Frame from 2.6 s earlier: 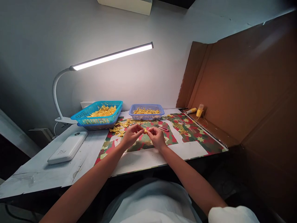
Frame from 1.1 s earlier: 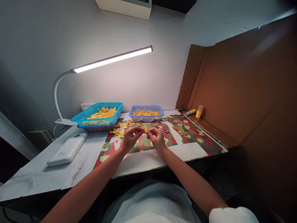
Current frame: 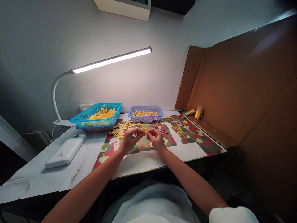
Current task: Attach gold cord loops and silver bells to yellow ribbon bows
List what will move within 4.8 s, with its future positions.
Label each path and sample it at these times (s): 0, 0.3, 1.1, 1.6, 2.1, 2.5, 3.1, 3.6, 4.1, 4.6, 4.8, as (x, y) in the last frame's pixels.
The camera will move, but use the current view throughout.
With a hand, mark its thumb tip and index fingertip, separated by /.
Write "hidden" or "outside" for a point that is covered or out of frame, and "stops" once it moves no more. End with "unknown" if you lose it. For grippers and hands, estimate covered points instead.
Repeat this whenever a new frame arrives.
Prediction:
left hand: (145, 134)/(145, 134) (144, 132)/(143, 132) (145, 133)/(145, 133) (145, 133)/(144, 133) (144, 131)/(143, 132) (145, 132)/(144, 132) (146, 133)/(144, 133) (138, 127)/(138, 128) (143, 133)/(142, 136) stops

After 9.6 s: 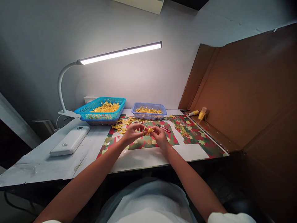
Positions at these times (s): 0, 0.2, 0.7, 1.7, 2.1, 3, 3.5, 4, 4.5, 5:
left hand: (148, 131)/(147, 131) (148, 131)/(147, 132) (148, 132)/(146, 132) (148, 132)/(147, 131) (149, 130)/(152, 130) (146, 129)/(147, 130) (147, 134)/(147, 135) (149, 134)/(144, 137) (148, 130)/(145, 134) (148, 130)/(147, 134)

